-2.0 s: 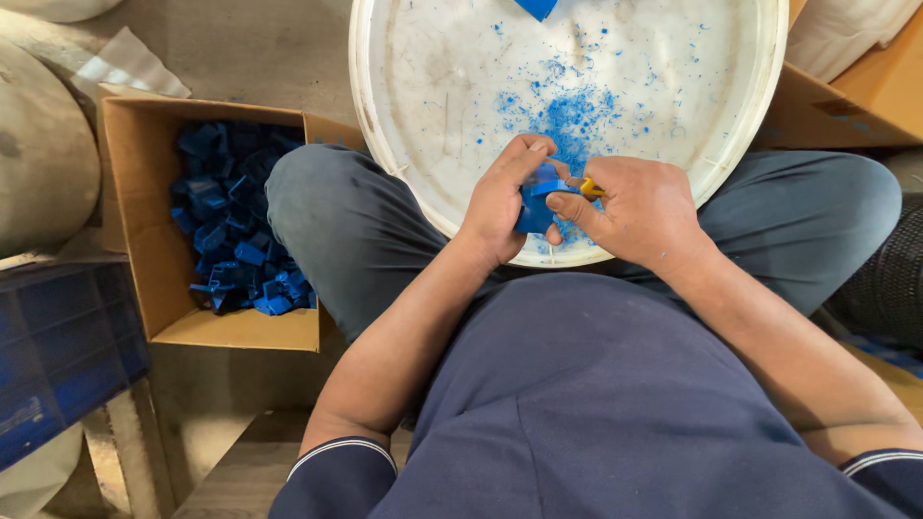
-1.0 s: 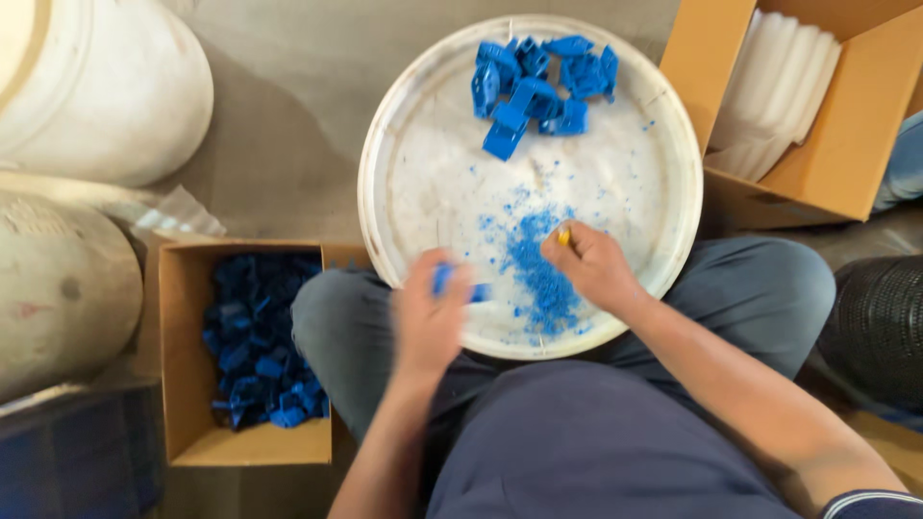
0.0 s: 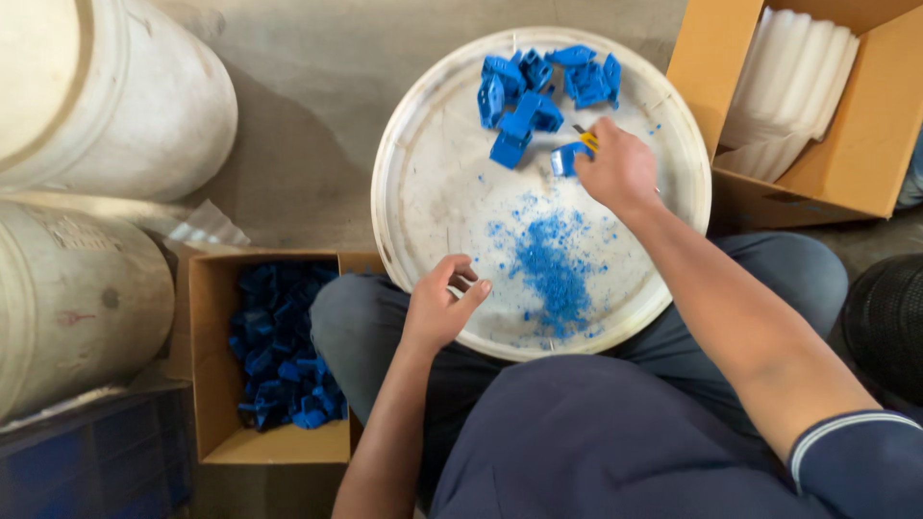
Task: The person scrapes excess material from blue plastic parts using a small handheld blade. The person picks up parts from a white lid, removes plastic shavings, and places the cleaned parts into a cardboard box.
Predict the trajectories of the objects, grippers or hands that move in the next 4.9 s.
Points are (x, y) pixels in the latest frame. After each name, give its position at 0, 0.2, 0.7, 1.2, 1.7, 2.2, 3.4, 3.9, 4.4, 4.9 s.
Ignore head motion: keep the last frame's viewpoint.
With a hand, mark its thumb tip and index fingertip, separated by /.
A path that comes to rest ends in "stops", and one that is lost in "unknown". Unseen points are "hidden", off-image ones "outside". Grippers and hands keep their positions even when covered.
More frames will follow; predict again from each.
yellow utility knife: (588, 140) (592, 205) (552, 239) (552, 239) (535, 246) (536, 250) (534, 269) (532, 264) (520, 272) (520, 278)
blue plastic part: (571, 159) (539, 208) (505, 254) (509, 253) (516, 264) (518, 266) (516, 266) (514, 271) (501, 276) (498, 276)
left hand: (485, 288)/(471, 266) (456, 244)/(475, 244) (503, 244)/(500, 230) (501, 241)/(514, 234) (505, 230)/(508, 219) (508, 231)/(508, 222) (506, 235)/(507, 231) (507, 237)/(506, 234) (495, 243)/(495, 238) (492, 242)/(493, 236)
right hand: (573, 149)/(589, 130) (562, 215)/(578, 196) (548, 244)/(538, 228) (532, 256)/(533, 230) (511, 304)/(533, 247) (512, 306)/(538, 255) (506, 299)/(542, 274) (504, 305)/(543, 272) (491, 306)/(529, 284) (490, 305)/(528, 288)

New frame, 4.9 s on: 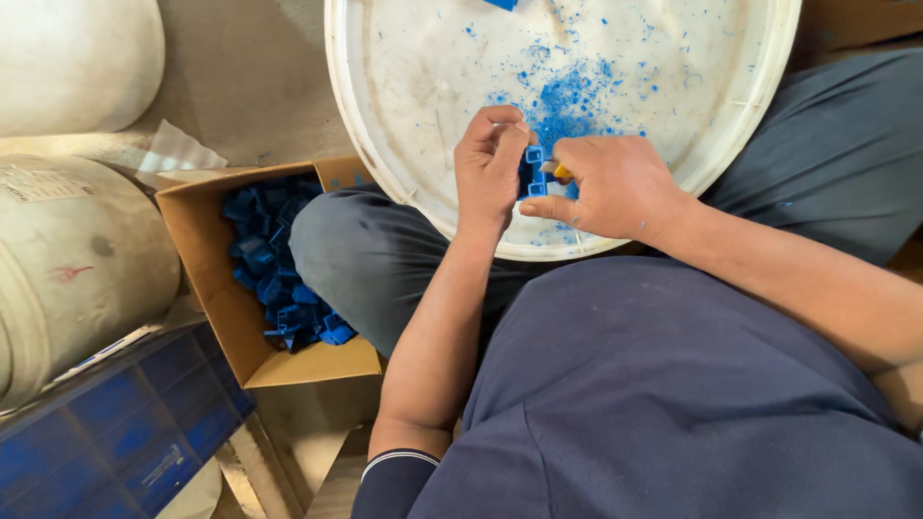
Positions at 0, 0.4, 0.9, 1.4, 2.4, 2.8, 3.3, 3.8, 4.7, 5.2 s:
yellow utility knife: (562, 172) (564, 177) (568, 187) (594, 166) (581, 137) (582, 138) (586, 145) (578, 125) (577, 136) (583, 134)
blue plastic part: (534, 172) (533, 172) (539, 175) (558, 162) (547, 156) (549, 155) (553, 155) (544, 142) (544, 132) (543, 133)
left hand: (522, 126)/(522, 118) (522, 128)/(523, 120) (524, 137)/(527, 133) (538, 122)/(544, 121) (524, 110)/(533, 134) (529, 113)/(534, 137) (536, 114)/(538, 138) (509, 111)/(525, 138) (508, 101)/(527, 133) (526, 129)/(522, 127)
right hand: (526, 214)/(574, 183) (526, 215)/(572, 185) (537, 215)/(583, 195) (557, 194)/(576, 146) (539, 188)/(585, 140) (542, 187)/(586, 138) (553, 173)/(604, 156) (544, 168)/(584, 128) (548, 161)/(591, 144) (546, 170)/(585, 146)

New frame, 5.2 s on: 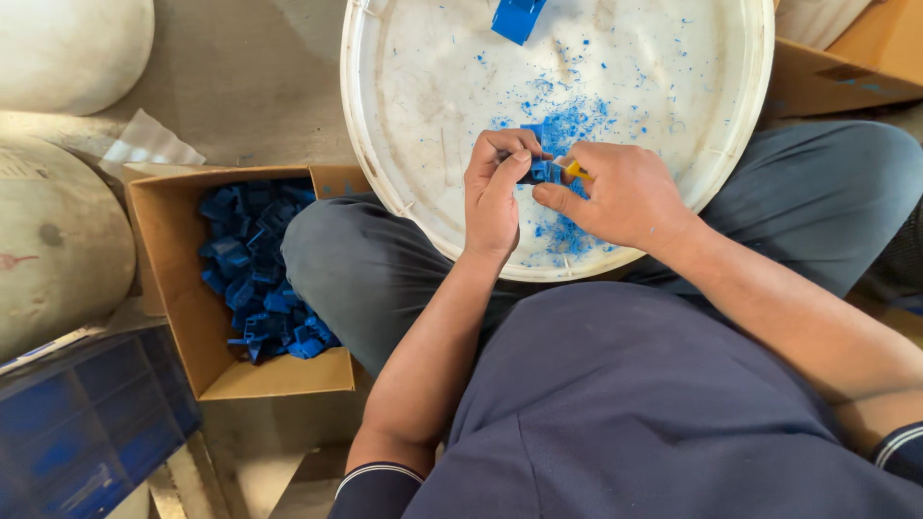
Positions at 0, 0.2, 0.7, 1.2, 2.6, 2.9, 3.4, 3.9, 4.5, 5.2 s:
yellow utility knife: (575, 169) (571, 175) (572, 183) (569, 165) (561, 175) (561, 182) (560, 178) (565, 189) (592, 279) (579, 175)
blue plastic part: (539, 164) (540, 163) (535, 159) (537, 181) (535, 176) (535, 173) (535, 171) (533, 171) (564, 292) (532, 163)
left hand: (523, 159)/(520, 156) (525, 166)/(521, 159) (525, 153)/(524, 153) (525, 137)/(532, 163) (524, 131)/(527, 160) (522, 128)/(527, 156) (522, 126)/(525, 156) (519, 127)/(523, 154) (543, 255)/(560, 271) (501, 143)/(508, 146)
right hand: (539, 199)/(575, 181) (535, 200)/(581, 192) (537, 194)/(583, 196) (532, 232)/(573, 170) (529, 224)/(570, 182) (529, 218)/(567, 183) (524, 218)/(570, 183) (532, 217)/(576, 196) (563, 309)/(573, 265) (539, 206)/(571, 179)

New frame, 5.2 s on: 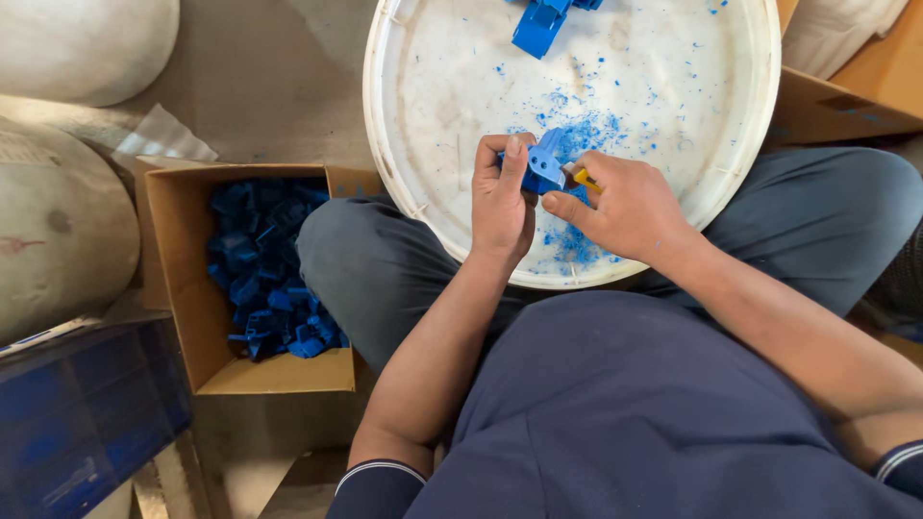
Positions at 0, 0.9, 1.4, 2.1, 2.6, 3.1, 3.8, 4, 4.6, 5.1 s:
yellow utility knife: (584, 179) (586, 187) (613, 147) (591, 177) (577, 176) (574, 174) (573, 179) (574, 186) (577, 188) (603, 197)
blue plastic part: (541, 164) (545, 159) (551, 177) (541, 165) (546, 167) (542, 173) (545, 176) (550, 179) stops
left hand: (512, 143)/(518, 147) (525, 139)/(529, 145) (532, 125)/(540, 150) (512, 121)/(523, 145) (519, 122)/(526, 144) (518, 123)/(524, 151) (527, 124)/(530, 157) (539, 128)/(533, 163) (538, 133)/(536, 160) (557, 158)/(548, 162)
right hand: (545, 206)/(575, 184) (554, 192)/(596, 202) (572, 141)/(595, 138) (559, 207)/(574, 176) (545, 205)/(577, 179) (546, 201)/(571, 173) (541, 215)/(571, 178) (548, 222)/(578, 191) (544, 227)/(579, 193) (573, 206)/(588, 194)

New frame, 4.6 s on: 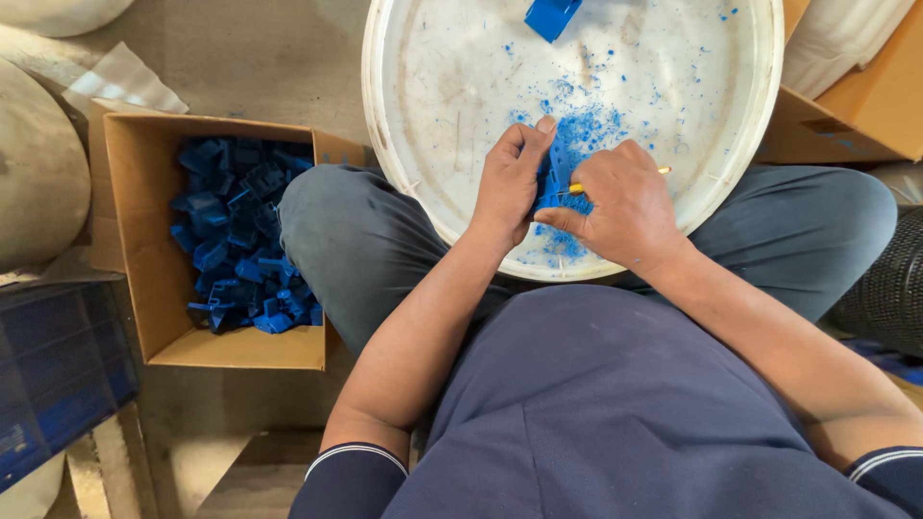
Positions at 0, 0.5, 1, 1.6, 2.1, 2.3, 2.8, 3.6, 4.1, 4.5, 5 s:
yellow utility knife: (580, 187) (602, 201) (593, 181) (583, 183) (567, 183) (564, 187) (563, 194) (561, 197) (563, 198) (560, 205) (593, 166)
blue plastic part: (555, 176) (552, 181) (562, 193) (552, 188) (543, 191) (543, 191) (542, 191) (541, 190) (538, 185) (538, 184) (548, 173)
left hand: (547, 126)/(540, 154) (562, 155)/(550, 157) (556, 159)/(561, 162) (555, 134)/(555, 135) (549, 139)/(546, 138) (549, 138)/(547, 139) (549, 138)/(546, 137) (549, 137)/(545, 136) (544, 131)/(538, 132) (543, 130)/(535, 132) (531, 123)/(549, 149)
right hand: (542, 222)/(581, 193) (573, 206)/(587, 195) (591, 188)/(582, 179) (542, 225)/(572, 180) (528, 230)/(565, 186) (525, 231)/(568, 192) (523, 224)/(563, 200) (521, 221)/(567, 205) (520, 217)/(571, 208) (520, 216)/(569, 215) (561, 167)/(584, 176)

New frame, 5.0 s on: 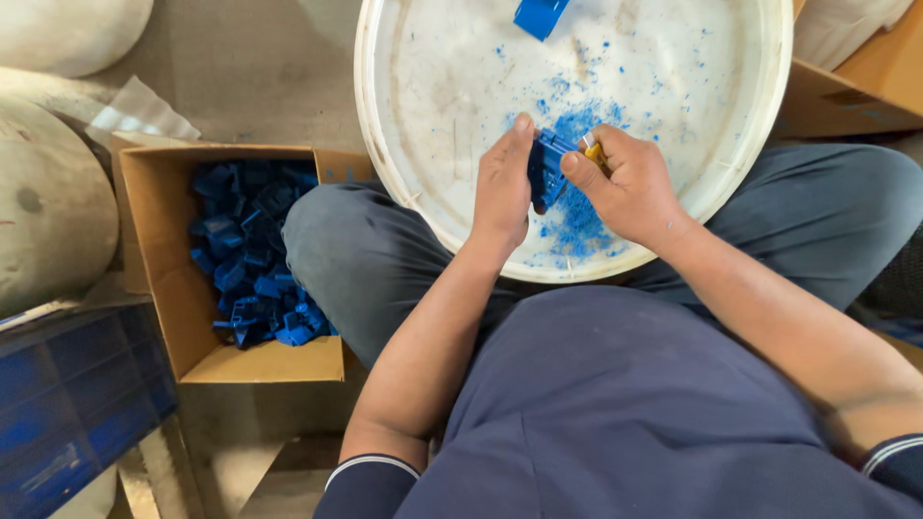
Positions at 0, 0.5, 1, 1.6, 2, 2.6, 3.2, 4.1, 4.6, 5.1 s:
yellow utility knife: (596, 156) (592, 146) (581, 160) (586, 180) (588, 159) (582, 169) (563, 170) (570, 163) (579, 156) (587, 149)
blue plastic part: (549, 169) (551, 172) (552, 167) (549, 158) (549, 140) (545, 135) (538, 165) (550, 162) (544, 131) (551, 160)
left hand: (525, 119)/(549, 144) (526, 126)/(546, 145) (534, 123)/(547, 152) (527, 120)/(538, 144) (536, 144)/(536, 146) (542, 140)/(539, 144) (511, 108)/(537, 138) (533, 109)/(541, 146) (575, 116)/(553, 128) (548, 114)/(552, 136)
right hand: (561, 161)/(588, 167) (546, 197)/(593, 152) (536, 209)/(584, 162) (549, 191)/(588, 194) (546, 182)/(579, 167) (547, 172)/(590, 185) (561, 173)/(554, 157) (556, 169)/(560, 145) (608, 129)/(597, 123) (547, 210)/(576, 154)

